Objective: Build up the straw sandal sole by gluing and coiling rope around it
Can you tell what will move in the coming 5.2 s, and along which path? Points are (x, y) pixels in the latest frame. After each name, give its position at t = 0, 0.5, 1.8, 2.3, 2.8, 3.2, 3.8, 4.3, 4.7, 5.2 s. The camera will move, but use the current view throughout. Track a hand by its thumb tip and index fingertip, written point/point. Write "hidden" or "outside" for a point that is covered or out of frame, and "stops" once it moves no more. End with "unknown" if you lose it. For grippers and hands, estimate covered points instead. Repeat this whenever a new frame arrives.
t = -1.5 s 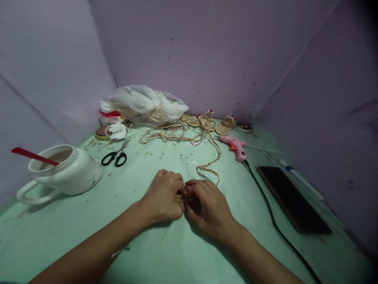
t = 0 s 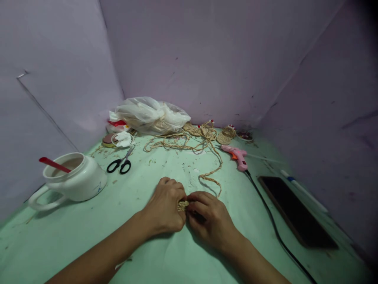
left hand: (181, 210)/(186, 208) (183, 209)/(187, 208) (174, 203)/(178, 188) (171, 211)/(176, 202) (178, 210)/(181, 194) (183, 209)/(186, 206) (183, 209)/(184, 212) stops
right hand: (191, 213)/(184, 212) (191, 212)/(185, 213) (192, 213)/(191, 218) (191, 211)/(189, 215) (191, 211)/(189, 215) (194, 212)/(192, 216) (194, 213)/(195, 213) (195, 214)/(199, 214) stops

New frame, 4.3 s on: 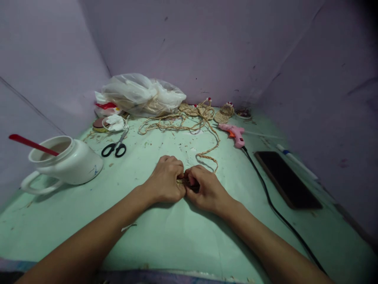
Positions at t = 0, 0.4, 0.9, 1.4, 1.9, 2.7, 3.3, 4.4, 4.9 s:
coiled straw sandal sole: (181, 181) (181, 181) (180, 181) (181, 182) (180, 184) (183, 181) (187, 179) (189, 180) (179, 170)
left hand: (179, 185)/(181, 185) (179, 184)/(181, 185) (180, 184)/(181, 186) (179, 185)/(181, 186) (183, 187)/(182, 184) (168, 166)/(167, 171) (180, 187)/(180, 181) (199, 186)/(190, 182) (186, 174)/(177, 175)
right hand: (192, 188)/(196, 187) (192, 188)/(196, 188) (192, 188)/(196, 187) (192, 189)/(197, 189) (190, 190)/(190, 184) (230, 158)/(230, 153) (220, 159)/(223, 152) (197, 165)/(202, 154) (247, 138)/(250, 139)

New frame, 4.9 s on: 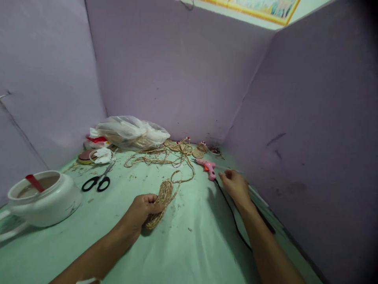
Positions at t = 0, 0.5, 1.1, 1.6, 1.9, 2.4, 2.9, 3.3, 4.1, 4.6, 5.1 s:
coiled straw sandal sole: (161, 204) (155, 203) (154, 199) (155, 198) stops
pink hot glue gun: (208, 166) (207, 159) (199, 187) (200, 189) (199, 190) (199, 190) (197, 193) (196, 196) (202, 189) stops
left hand: (167, 207)/(159, 209) (162, 205)/(157, 207) (162, 200)/(157, 203) (161, 200)/(158, 201) (161, 200)/(158, 202) (161, 200)/(159, 201) (161, 201)/(158, 201) (162, 202)/(160, 202) (162, 201)/(162, 199) stops
right hand: (216, 173)/(219, 174) (201, 159)/(202, 158) (201, 200)/(195, 199) (201, 201)/(196, 198) (200, 201)/(195, 200) (200, 203)/(196, 201) (199, 204)/(195, 199) (199, 208)/(196, 205) (203, 202)/(197, 195) (203, 203)/(198, 199) (203, 202)/(200, 201)

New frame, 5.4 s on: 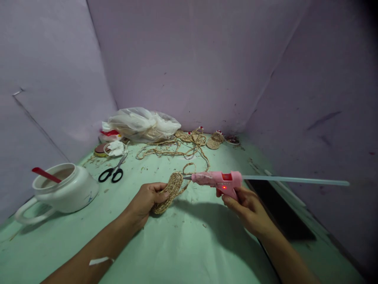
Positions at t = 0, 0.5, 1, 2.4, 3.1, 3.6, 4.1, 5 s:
coiled straw sandal sole: (169, 193) (170, 193) (169, 195) (171, 195) (163, 206) (162, 203) (166, 205) (167, 207)
pink hot glue gun: (221, 181) (222, 181) (223, 182) (226, 182) (222, 155) (226, 158) (227, 164) (227, 164)
left hand: (175, 197)/(175, 192) (175, 198)/(176, 192) (172, 199)/(175, 192) (173, 202)/(176, 196) (163, 210)/(167, 210) (160, 208)/(165, 211) (157, 205)/(164, 199) (162, 215)/(163, 213)
right hand: (221, 196)/(218, 197) (222, 194)/(222, 197) (223, 196)/(223, 200) (231, 190)/(219, 196) (219, 157)/(222, 164) (224, 164)/(226, 165) (189, 208)/(184, 202) (180, 208)/(185, 211)

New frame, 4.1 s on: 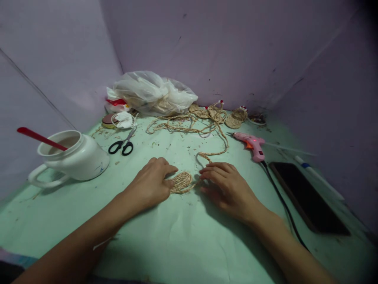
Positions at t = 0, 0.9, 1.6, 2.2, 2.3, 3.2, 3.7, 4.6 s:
left hand: (169, 182)/(176, 177) (175, 192)/(175, 190) (174, 191)/(175, 191) (185, 192)/(180, 187) (184, 191)/(181, 188) (184, 190)/(190, 184) (182, 191)/(189, 186) (173, 188)/(176, 191)
right hand: (204, 188)/(199, 182) (195, 187)/(200, 190) (196, 184)/(197, 186) (195, 182)/(196, 183) (197, 183)/(196, 183) (201, 179)/(195, 178) (204, 186)/(194, 185) (185, 193)/(184, 179)

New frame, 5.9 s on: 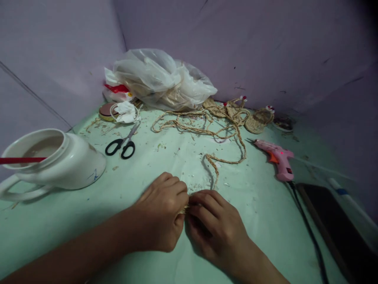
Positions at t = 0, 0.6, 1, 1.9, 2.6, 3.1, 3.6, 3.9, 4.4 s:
coiled straw sandal sole: (184, 210) (180, 203) (185, 196) (194, 206) (193, 205) (193, 203) stops
braided straw rope: (237, 133) (236, 127) (233, 122) (251, 138) (247, 142) (251, 139) stops
left hand: (178, 213)/(180, 215) (179, 208)/(182, 207) (179, 215)/(180, 216) (178, 212)/(182, 214) (181, 211)/(193, 212) (181, 210)/(195, 209) (178, 214)/(191, 212) (180, 213)/(194, 209) unknown
right hand: (192, 217)/(185, 217) (192, 212)/(186, 210) (190, 212)/(183, 206) (245, 210)/(242, 205) (214, 210)/(209, 207) (206, 211)/(209, 208) (205, 209)/(209, 207) (201, 213)/(211, 207) (202, 212)/(212, 204)

